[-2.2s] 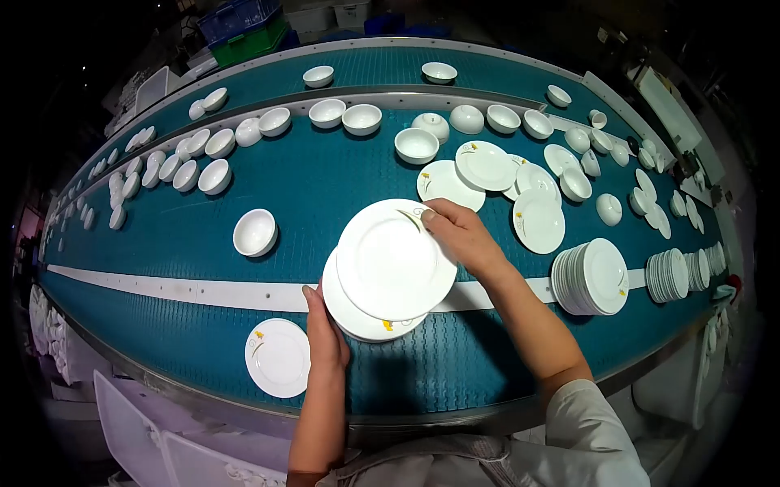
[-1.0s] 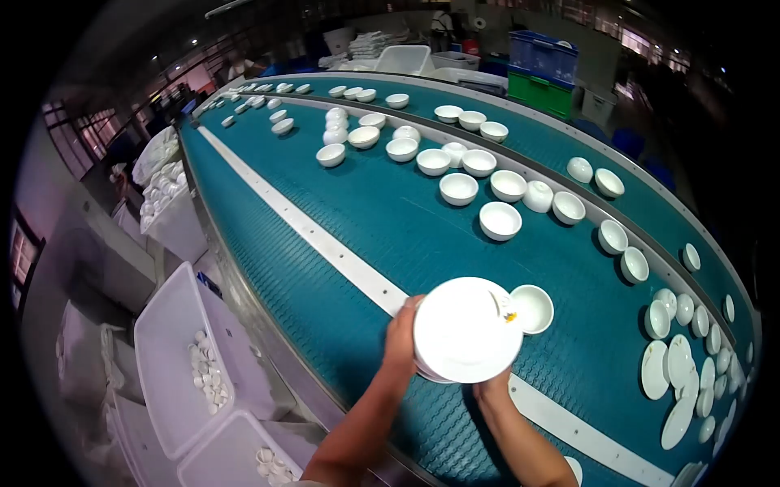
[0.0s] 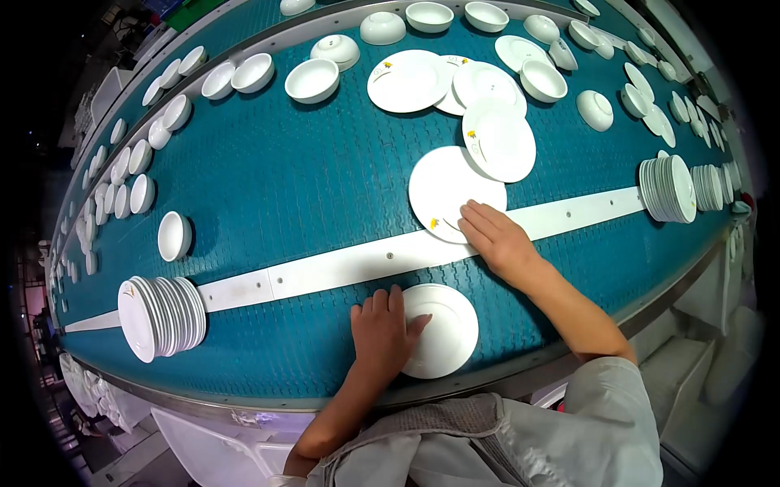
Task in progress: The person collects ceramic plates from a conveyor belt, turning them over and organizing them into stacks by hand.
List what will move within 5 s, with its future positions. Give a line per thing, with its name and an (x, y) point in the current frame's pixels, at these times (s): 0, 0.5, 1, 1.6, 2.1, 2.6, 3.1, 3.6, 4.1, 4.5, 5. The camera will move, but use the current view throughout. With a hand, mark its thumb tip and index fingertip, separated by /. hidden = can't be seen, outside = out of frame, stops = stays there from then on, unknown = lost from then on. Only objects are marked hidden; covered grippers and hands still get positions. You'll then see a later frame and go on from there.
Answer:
white flower plate: (435, 330) (350, 342) (490, 292) stops
white flower plate: (456, 194) (600, 210) (600, 210) (600, 210) (600, 210) hidden hidden hidden hidden hidden hidden
white flower plate: (498, 141) (531, 151) (602, 195) (665, 209) (665, 209) (665, 209) (665, 209) (665, 209) (689, 197) (705, 199) (727, 179)
white flower plate: (408, 82) (408, 82) (408, 82) (400, 69) (519, 157) (519, 157) (531, 145) hidden hidden hidden hidden
white flower plate: (490, 89) (490, 89) (490, 89) (493, 59) (640, 195) (656, 192) (656, 192) (656, 192) (656, 192) hidden hidden
white flower plate: (453, 83) (453, 83) (453, 83) (453, 83) (459, 66) (490, 78) (524, 170) (656, 179) (689, 165) hidden hidden
white flower plate: (522, 55) (522, 55) (522, 55) (522, 55) (522, 55) (522, 55) (501, 48) (553, 42) (633, 204) (633, 204) hidden
white flower plate: hidden (649, 102) (649, 102) (649, 102) (649, 102) (649, 102) (649, 102) (649, 102) (649, 102) (654, 77) (708, 160)
left hand: (417, 320)/(397, 298) (326, 339)/(325, 342) (398, 231)/(388, 221) (421, 98)/(417, 75) (483, 80)/(458, 66) (488, 52)/(489, 68) (520, 147)/(501, 142) (654, 160)/(646, 157) (685, 153)/(682, 144) (664, 87)/(658, 84) (722, 170)/(722, 165)
right hand: (479, 241)/(468, 221) (530, 168)/(541, 135) (633, 218)/(633, 205) (519, 81)/(512, 62) (663, 175)/(659, 176) (599, 74)/(596, 71) (534, 68)/(526, 63) (645, 56)/(640, 48) (709, 187)/(705, 187) (713, 191)/(710, 189) (718, 166)/(715, 164)

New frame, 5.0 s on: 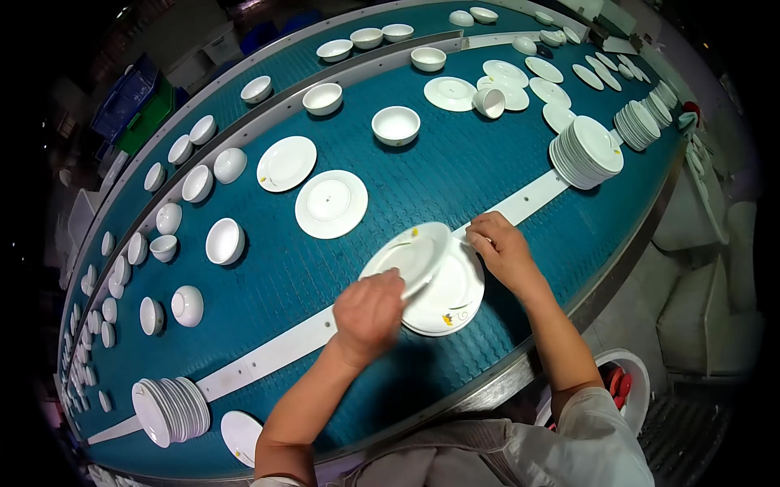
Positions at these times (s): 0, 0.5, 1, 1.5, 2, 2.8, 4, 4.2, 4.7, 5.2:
white flower plate: (406, 262) (478, 283) (478, 283) hidden hidden hidden hidden hidden hidden hidden
white flower plate: (286, 163) (284, 159) (274, 219) (552, 207) hidden hidden hidden hidden hidden hidden
white flower plate: (331, 203) (331, 197) (492, 164) (600, 216) hidden hidden hidden hidden hidden hidden
white flower plate: (558, 118) (558, 118) (558, 118) (564, 116) (610, 168) (637, 147) hidden hidden hidden hidden
white flower plate: (506, 94) (506, 94) (506, 94) (506, 94) (506, 94) (600, 148) (630, 160) (630, 160) hidden hidden
white flower plate: (450, 94) (450, 94) (450, 94) (450, 94) (450, 94) (456, 85) (545, 73) (635, 110) (648, 122) hidden
white flower plate: (505, 73) (505, 73) (505, 73) (505, 73) (505, 73) (505, 73) (505, 73) (505, 73) (505, 73) (520, 82)
white flower plate: (544, 69) (544, 69) (544, 69) (544, 69) (544, 69) (544, 69) (520, 66) (517, 80) (630, 155) (634, 168)
white flower plate: (550, 93) (550, 93) (550, 93) (550, 93) (550, 93) (550, 93) (550, 93) (546, 75) (648, 125) hidden
stack of white plates: (441, 298) (441, 298) (441, 298) (441, 298) (549, 227) (568, 249) stops
left hand: (399, 295)/(398, 280) (297, 179)/(283, 168) (296, 232)/(292, 234) (576, 232)/(580, 213) (562, 203)/(540, 198) (480, 101)/(472, 84) (529, 70)/(525, 70) (621, 105)/(619, 108) (560, 77)/(551, 67) (543, 85)/(538, 79)
right hand: (474, 234)/(471, 231) (335, 223)/(321, 208) (497, 140)/(491, 137) (565, 139)/(564, 124) (629, 186)/(625, 175) (631, 130)/(626, 126) (540, 55)/(537, 57) (545, 64)/(540, 67) (646, 100)/(639, 102) (595, 76)/(591, 70)

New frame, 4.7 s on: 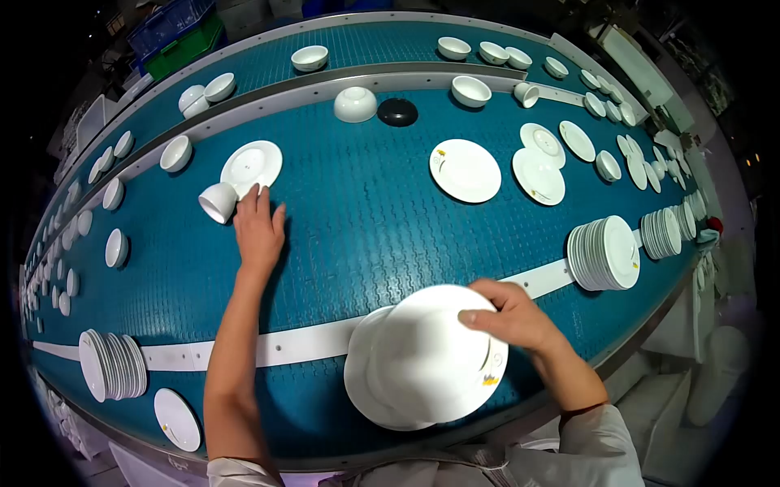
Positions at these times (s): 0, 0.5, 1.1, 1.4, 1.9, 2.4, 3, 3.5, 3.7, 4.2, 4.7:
white flower plate: (251, 168) (255, 199) (448, 322) (551, 398) hidden hidden hidden hidden hidden hidden hidden
white flower plate: (439, 353) (449, 368) (449, 368) hidden hidden hidden hidden hidden hidden hidden hidden
white flower plate: (464, 170) (460, 156) (520, 176) (529, 205) (530, 371) (578, 349) stops
white flower plate: (539, 177) (539, 177) (539, 177) (537, 232) hidden hidden hidden hidden hidden hidden hidden
white flower plate: (542, 144) (542, 144) (542, 144) (542, 144) (542, 144) (534, 167) (560, 238) (569, 276) hidden hidden hidden
white flower plate: (576, 140) (576, 140) (576, 140) (576, 140) (576, 140) (576, 140) (569, 167) (570, 238) (561, 265) (604, 244) (601, 230)
white flower plate: hidden hidden hidden hidden (657, 205) (657, 205) (657, 205) (657, 205) (657, 205) (620, 213) hidden
white flower plate: hidden hidden hidden hidden (654, 177) (654, 177) (654, 177) (654, 177) (654, 177) (654, 177) (636, 155)
left hand: (280, 208)/(265, 191) (273, 211)/(266, 202) (431, 312)/(431, 297) (531, 380)/(519, 360) (571, 404)/(559, 375) (587, 353)/(563, 335) (556, 246)/(544, 221) (550, 253)/(544, 267) (556, 254)/(547, 260) (608, 236)/(597, 232) (598, 210)/(593, 213)
right hand: (461, 312)/(454, 302) (470, 183)/(463, 170) (555, 170)/(559, 171) (566, 202)/(559, 202) (628, 333)/(616, 319) (540, 188)/(528, 174) (579, 161)/(582, 154) (588, 214)/(578, 208) (633, 191)/(631, 182) (625, 204)/(620, 202) (647, 165)/(646, 163)

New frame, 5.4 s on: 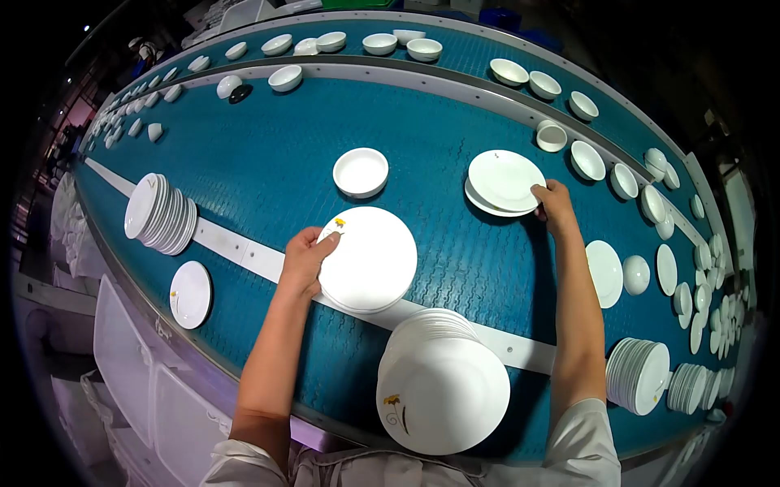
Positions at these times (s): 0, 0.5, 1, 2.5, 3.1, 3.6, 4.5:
stack of white plates: (160, 214) (160, 214) (160, 214) (160, 214) (160, 214) (160, 214) (189, 137)
white flower plate: (366, 258) (269, 287) hidden hidden hidden hidden hidden
white flower plate: (506, 179) (360, 245) (347, 278) (347, 278) hidden hidden hidden
white flower plate: (494, 198) (255, 279) hidden hidden hidden hidden hidden
white flower plate: (603, 274) (603, 274) (603, 274) (525, 275) (316, 353) hidden hidden
white flower plate: (665, 269) (665, 269) (665, 269) (665, 269) (634, 246) (292, 343) (320, 333)
stack of white plates: (441, 382) (441, 382) (462, 382) (658, 420) stops
left hand: (337, 236)/(334, 235) (259, 242)/(271, 240) (329, 321)/(348, 295) (535, 302)/(532, 283) (310, 392)/(307, 358) (118, 264)/(136, 251) (171, 143)/(187, 135)
right hand: (533, 187)/(532, 188) (318, 230)/(329, 226) (541, 373)/(519, 359) (624, 339)/(641, 316) (647, 261)/(638, 260) (238, 403)/(227, 368) (193, 137)/(222, 142)

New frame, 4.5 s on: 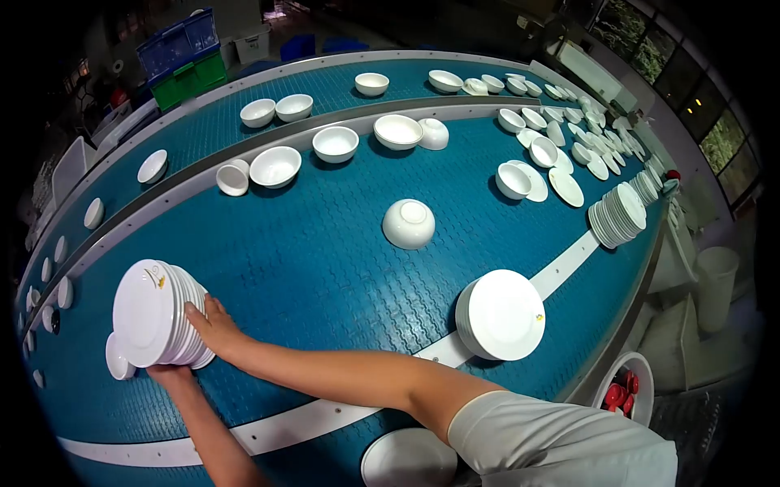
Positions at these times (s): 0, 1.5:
stack of white plates: (165, 314) (571, 173)
left hand: (138, 341)/(146, 320) (554, 199)/(549, 189)
right hand: (185, 305)/(210, 295) (607, 200)/(605, 192)

